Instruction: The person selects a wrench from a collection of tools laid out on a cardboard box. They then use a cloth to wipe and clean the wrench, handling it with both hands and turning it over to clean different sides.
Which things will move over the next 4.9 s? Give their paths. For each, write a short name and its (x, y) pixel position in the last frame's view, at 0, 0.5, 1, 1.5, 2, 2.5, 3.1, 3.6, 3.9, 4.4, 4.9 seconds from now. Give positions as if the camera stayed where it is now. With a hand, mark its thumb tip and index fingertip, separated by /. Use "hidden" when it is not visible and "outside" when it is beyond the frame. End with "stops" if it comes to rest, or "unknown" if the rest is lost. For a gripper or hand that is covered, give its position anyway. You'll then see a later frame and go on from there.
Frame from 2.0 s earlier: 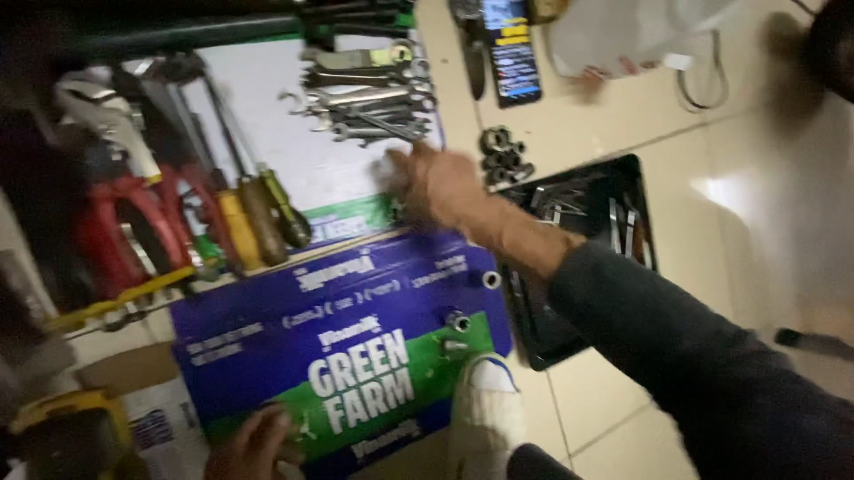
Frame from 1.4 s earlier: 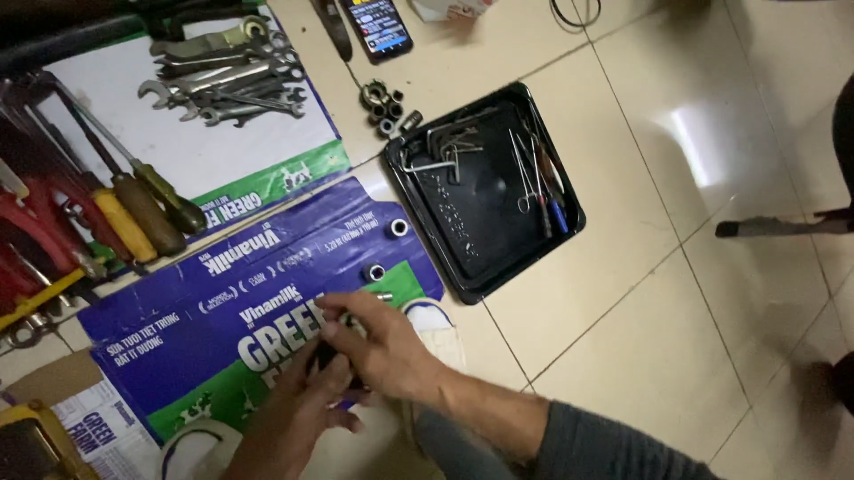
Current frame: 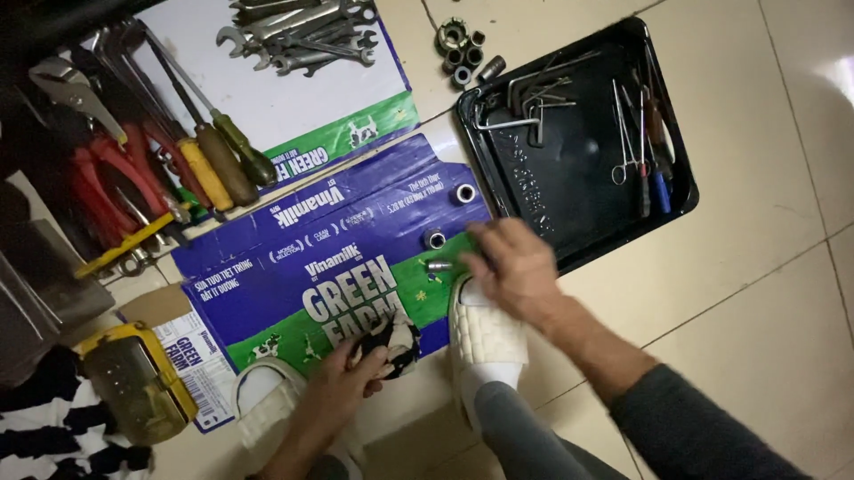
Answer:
black and white wiping cloth: (390, 347) (373, 337) (358, 340) (353, 345) (358, 288) (344, 314) (329, 315) (318, 277) (320, 268) (302, 274) (316, 293)
large chrome socket: (434, 240) (398, 246) (365, 287) (343, 290) (316, 307) (325, 325) (310, 333) (323, 305) (318, 305) (305, 299) (311, 294)
left hand: (380, 350)/(381, 340) (360, 342)/(340, 319) (328, 291)/(345, 278) (313, 305)/(321, 289) (280, 301)/(304, 318) (300, 322)/(317, 342) (277, 317)/(313, 323) (286, 301)/(319, 296) (284, 308)/(307, 315) (270, 294)/(299, 295) (264, 268)/(308, 260)
right hand: (463, 255)/(473, 227) (396, 256)/(394, 242) (360, 304)/(343, 270) (358, 376)/(346, 314) (353, 316)/(345, 249) (351, 342)/(320, 299) (340, 341)/(307, 288) (309, 283)/(305, 247) (314, 269)/(302, 240) (304, 283)/(270, 240) (342, 309)/(293, 287)

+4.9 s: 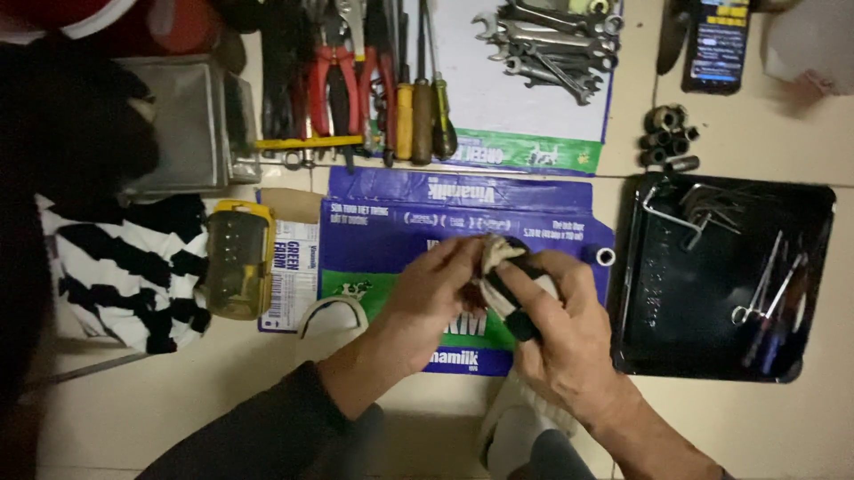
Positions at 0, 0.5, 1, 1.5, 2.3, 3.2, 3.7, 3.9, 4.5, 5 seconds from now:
black and white wiping cloth: (512, 283) (619, 317) hidden hidden hidden hidden hidden hidden hidden hidden
large chrome socket: (476, 276) (533, 302) outside hidden hidden hidden hidden hidden hidden hidden
left hand: (478, 237)/(495, 247) (531, 267)/(550, 296) unknown
right hand: (523, 307)/(499, 267) (597, 327)/(630, 255) unknown

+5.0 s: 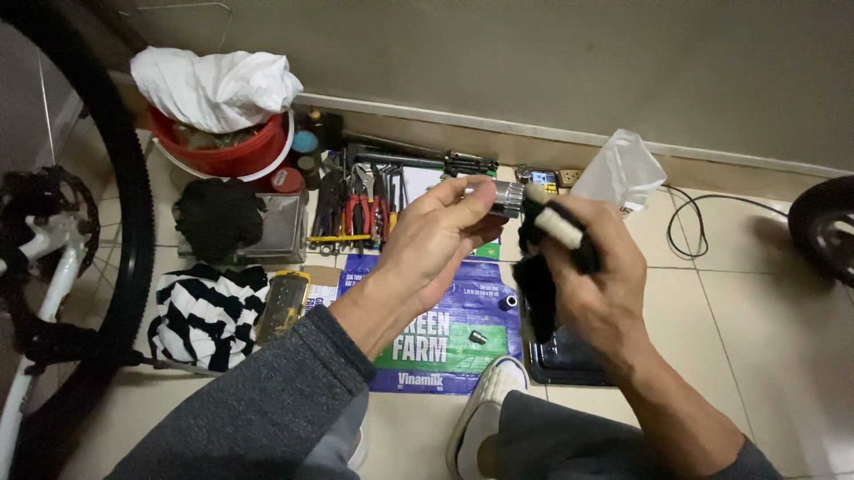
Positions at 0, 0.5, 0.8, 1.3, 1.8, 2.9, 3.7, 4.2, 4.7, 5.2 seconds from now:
black and white wiping cloth: (552, 243) (545, 256) (542, 288) (565, 251) (554, 274) (488, 274) (429, 175) (415, 178) (454, 201) (538, 296)
large chrome socket: (504, 199) (502, 225) (509, 218) (492, 188) (514, 234) (457, 269) hidden hidden (411, 166) (411, 166)
left hand: (490, 182)/(492, 181) (493, 188)/(496, 227) (525, 228)/(505, 203) (498, 207)/(488, 162) (506, 261)/(519, 208) (454, 266)/(456, 250) unknown
right hand: (540, 236)/(543, 202) (551, 268)/(524, 237) (533, 271)/(521, 224) (551, 247)/(553, 199) (531, 272)/(528, 217) (468, 270)/(458, 262) (421, 166)/(426, 159) (412, 162)/(412, 156) (442, 196)/(441, 192) (528, 286)/(547, 282)

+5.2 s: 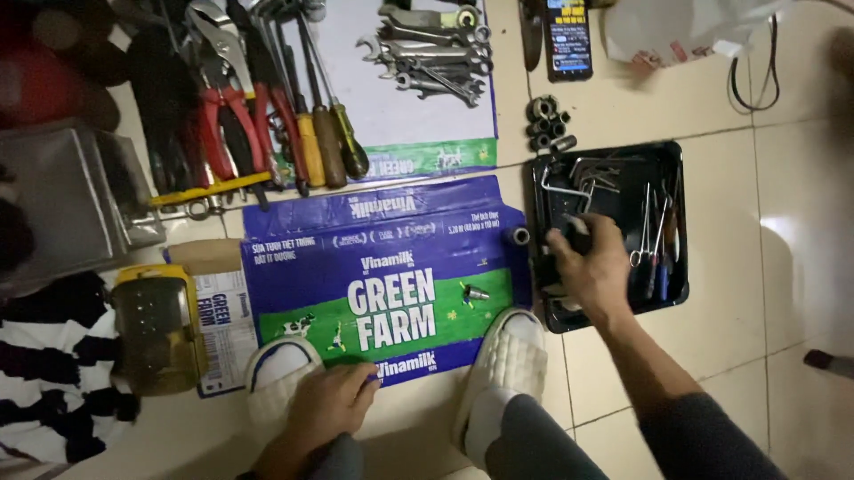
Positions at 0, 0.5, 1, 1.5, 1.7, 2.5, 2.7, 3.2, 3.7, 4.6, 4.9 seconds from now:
black and white wiping cloth: (567, 247) (506, 262) (469, 332) (451, 302) (461, 327) (445, 322) (454, 322) (457, 327) (454, 321) (440, 296) (456, 311)
chrome socket: (519, 236) (504, 250) (445, 311) (427, 315) (433, 313) (421, 312) (426, 308) (425, 320) (424, 319) (427, 309) (428, 305)
left hand: (377, 385)/(372, 375) (396, 333)/(398, 322) (437, 311)/(449, 307) (430, 308)/(434, 315) (424, 302)/(435, 316) (422, 309)/(415, 310) (433, 318)/(429, 305) (425, 301)/(432, 319) (427, 300)/(423, 318) (421, 293)/(426, 297) (437, 322)/(426, 302)
right hand: (554, 235)/(580, 219) (499, 252)/(499, 241) (447, 320)/(439, 302) (446, 315)/(428, 278) (458, 297)/(441, 288) (444, 320)/(432, 277) (443, 314)/(434, 274) (451, 319)/(439, 301) (455, 319)/(438, 296) (444, 311)/(433, 257) (445, 291)/(436, 274)

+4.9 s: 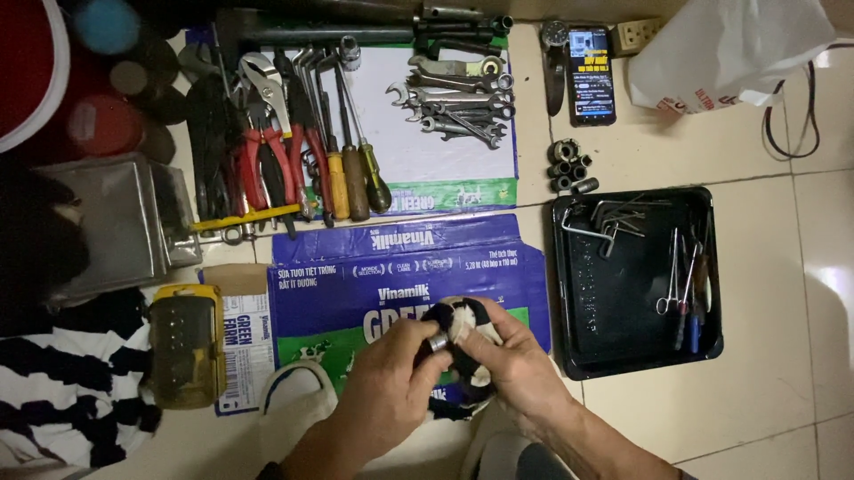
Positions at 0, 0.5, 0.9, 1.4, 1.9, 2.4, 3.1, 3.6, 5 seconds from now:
black and white wiping cloth: (463, 349) (463, 354) (465, 331) (434, 341) (436, 344) (477, 343) (472, 320) (433, 324) (439, 322)
chrome socket: (436, 341) (428, 353) (422, 324) (423, 327) (424, 330) (425, 334) (429, 310) hidden (412, 327)
left hand: (444, 359)/(434, 338) (421, 329)/(442, 349) (414, 327)/(422, 315) (420, 329)/(437, 330) (419, 349)/(429, 330) (428, 343)/(429, 316) (415, 316)/(414, 313) (413, 291)/(435, 292) (408, 305)/(433, 301)
right hand: (453, 329)/(446, 311) (445, 345)/(433, 323) (465, 325)/(454, 289) (439, 361)/(432, 312) (433, 361)/(426, 326) (469, 321)/(463, 302) (478, 290)/(471, 272) (420, 338)/(412, 311) (439, 345)/(427, 323)

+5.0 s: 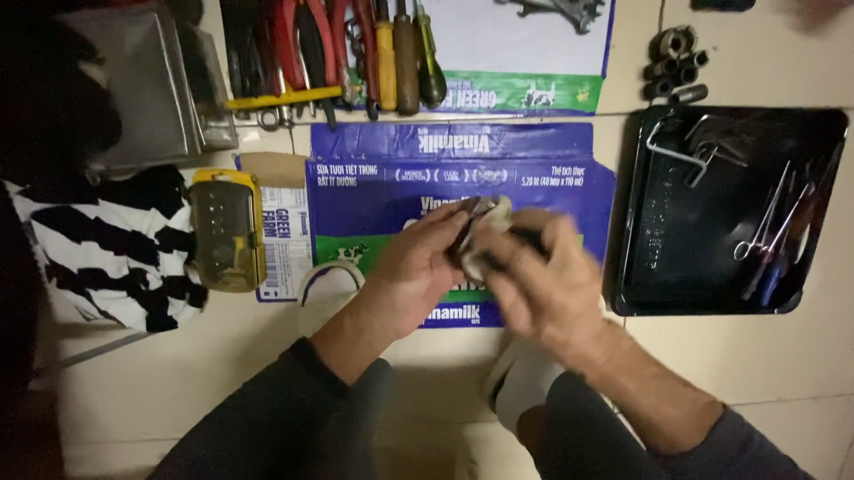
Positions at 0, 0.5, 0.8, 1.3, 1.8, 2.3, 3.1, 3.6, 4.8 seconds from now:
black and white wiping cloth: (496, 237) (509, 227) (513, 226) (524, 232) (513, 213) (542, 224) outside (576, 301) (601, 278)
chrome socket: (463, 240) (475, 213) (478, 214) (479, 213) (475, 221) (514, 174) hidden hidden outside
left hand: (461, 214)/(490, 213) (461, 216)/(492, 213) (466, 219)/(494, 213) (465, 210)/(496, 196) (468, 202)/(490, 214) (504, 168)/(534, 169) (643, 348)/(714, 349) (517, 205)/(583, 199) outside
right hand: (492, 263)/(482, 237) (500, 247)/(492, 223) (507, 247)/(501, 220) (516, 233)/(524, 198) (509, 212)/(510, 186) (527, 235)/(530, 210) unknown

